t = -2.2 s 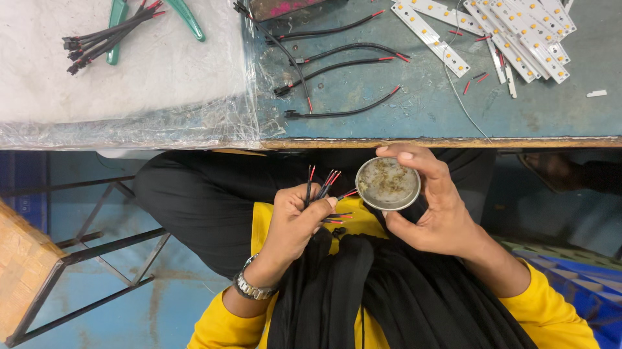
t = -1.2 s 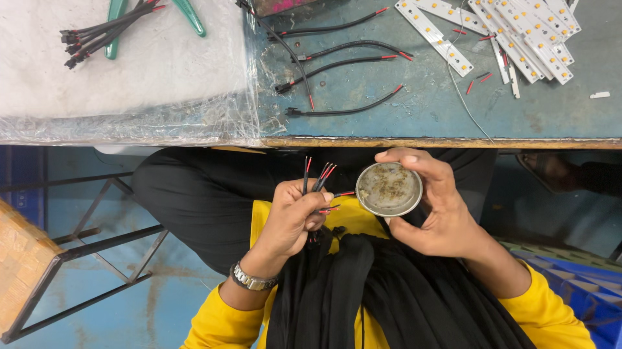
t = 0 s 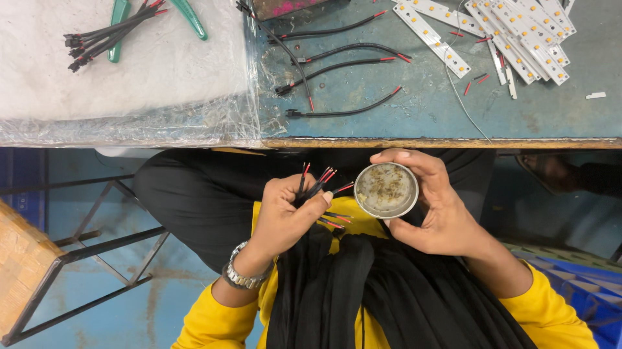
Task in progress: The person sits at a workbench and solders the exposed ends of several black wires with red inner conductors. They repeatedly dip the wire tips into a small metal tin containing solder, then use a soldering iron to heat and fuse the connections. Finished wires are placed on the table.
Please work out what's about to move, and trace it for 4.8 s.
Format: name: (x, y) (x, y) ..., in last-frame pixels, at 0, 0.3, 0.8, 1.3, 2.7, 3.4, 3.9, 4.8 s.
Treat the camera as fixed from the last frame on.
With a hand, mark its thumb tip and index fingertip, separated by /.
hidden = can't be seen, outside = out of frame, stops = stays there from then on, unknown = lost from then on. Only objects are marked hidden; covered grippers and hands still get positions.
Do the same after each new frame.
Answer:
bundle of black wires with red tips: (306, 197) (306, 195) (307, 197) (308, 202) (314, 209) (315, 212) (317, 214) (313, 204)
small round metal tin: (386, 190) (384, 193) (384, 195) (386, 194) (388, 190) (388, 188) (389, 186) (397, 176)
left hand: (327, 196)/(309, 210) (328, 195)/(314, 207) (329, 199)/(315, 212) (330, 204)/(313, 216) (334, 207)/(321, 216) (336, 210)/(321, 220) (337, 215)/(322, 223) (334, 201)/(330, 210)
right hand: (392, 219)/(399, 157) (391, 221)/(396, 153) (392, 227)/(399, 144) (392, 225)/(402, 144) (393, 219)/(405, 144) (393, 218)/(407, 141) (395, 218)/(409, 140) (398, 205)/(422, 137)

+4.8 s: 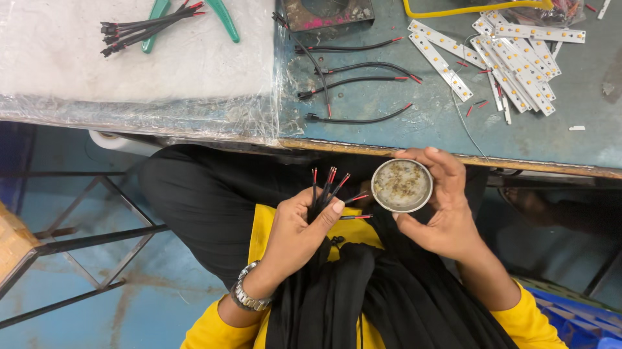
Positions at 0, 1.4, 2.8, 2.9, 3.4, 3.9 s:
bundle of black wires with red tips: (320, 206) (325, 207) (327, 211) (328, 212) (330, 216) (331, 217)
small round metal tin: (401, 185) (388, 197) stops
right hand: (399, 214)/(428, 150) (386, 218)/(400, 186) (386, 223)/(404, 169) stops

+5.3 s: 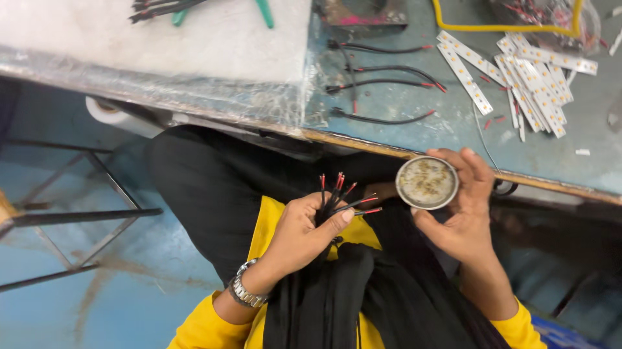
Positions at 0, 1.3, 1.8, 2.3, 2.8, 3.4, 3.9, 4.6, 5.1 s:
bundle of black wires with red tips: (328, 208) (298, 194) (302, 195) (298, 195) (305, 197) stops
small round metal tin: (427, 182) (380, 215) (374, 214) (381, 202) (374, 191) stops
left hand: (348, 215)/(342, 220) (323, 195)/(324, 194) (330, 199)/(332, 199) (320, 200)/(316, 204) (330, 200)/(325, 202) (334, 202)/(327, 205) (333, 202)/(328, 205) (330, 201)/(325, 204) (330, 208)/(325, 212)
right hand: (416, 210)/(466, 149) (383, 241)/(406, 165) (379, 242)/(395, 165) (381, 230)/(409, 158) (368, 215)/(401, 170) (365, 213)/(393, 172) (365, 214)/(391, 172) (365, 215)/(388, 173) (364, 211)/(385, 179)

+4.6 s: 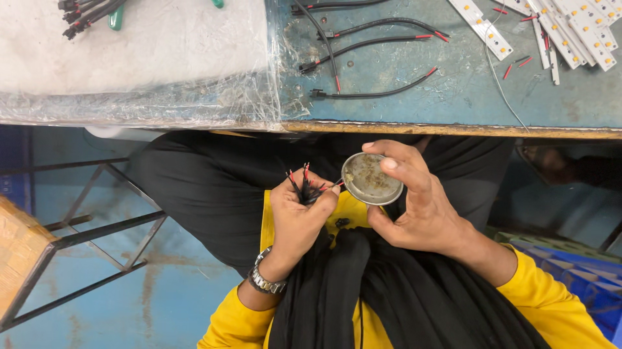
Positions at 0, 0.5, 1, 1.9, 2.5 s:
bundle of black wires with red tips: (307, 195) (307, 194) (310, 192) (317, 209) (307, 211)
left hand: (332, 189)/(327, 194) (334, 196)/(329, 201) (337, 194)/(331, 200) (340, 207)/(330, 200) (332, 187)/(329, 204)
right hand: (371, 202)/(384, 161) (370, 197)/(381, 169) (373, 195)/(382, 169) (377, 200)/(392, 142) (378, 206)/(391, 140)

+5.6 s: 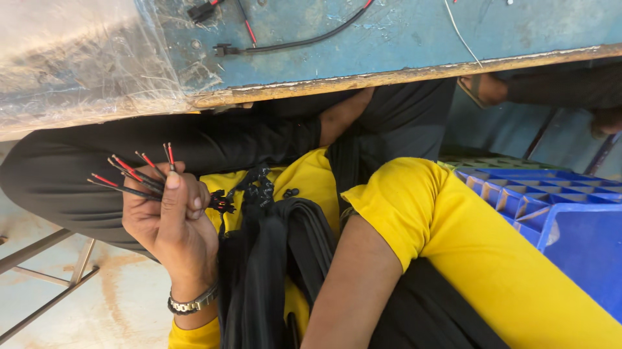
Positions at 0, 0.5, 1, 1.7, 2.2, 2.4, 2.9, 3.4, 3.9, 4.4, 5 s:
bundle of black wires with red tips: (160, 190) (180, 168) (195, 160) (211, 116) (288, 58) (292, 54) (296, 49) (298, 48) (299, 48) (309, 49) (311, 49)
blue and yellow soldering iron: hidden hidden hidden outside (494, 5) (491, 4) (484, 9) (482, 10) (488, 6) (482, 11) (481, 12)
left hand: (175, 175)/(178, 176) (202, 150)/(199, 151) (216, 141)/(217, 139) (237, 89)/(234, 96) (319, 40)/(322, 41) (322, 31)/(323, 36) (325, 32)/(327, 43) (323, 29)/(323, 44) (326, 30)/(328, 46) (330, 34)/(340, 44) (329, 32)/(339, 44)

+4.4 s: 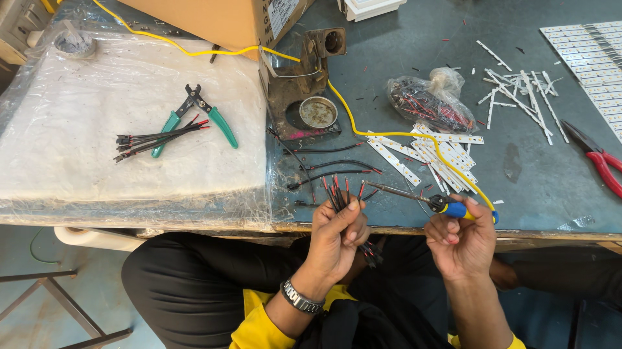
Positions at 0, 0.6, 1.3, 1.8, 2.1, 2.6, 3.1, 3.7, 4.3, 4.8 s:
blue and yellow soldering iron: (440, 204) (440, 204) (449, 204) (451, 208) (449, 208) (447, 207) (454, 204) (447, 207) stops
left hand: (354, 203)/(360, 208) (354, 202)/(359, 208) (347, 206)/(348, 209) (345, 205)/(346, 205) (347, 205)/(346, 206) (348, 205)/(349, 205) (352, 208)/(353, 210) (356, 208)/(355, 213) stops
right hand: (472, 201)/(454, 200) (473, 201)/(455, 199) (490, 204)/(468, 204) (493, 209)/(471, 207) (490, 207)/(469, 207) (488, 208)/(466, 206) (495, 203)/(473, 203) (487, 204)/(467, 204) stops

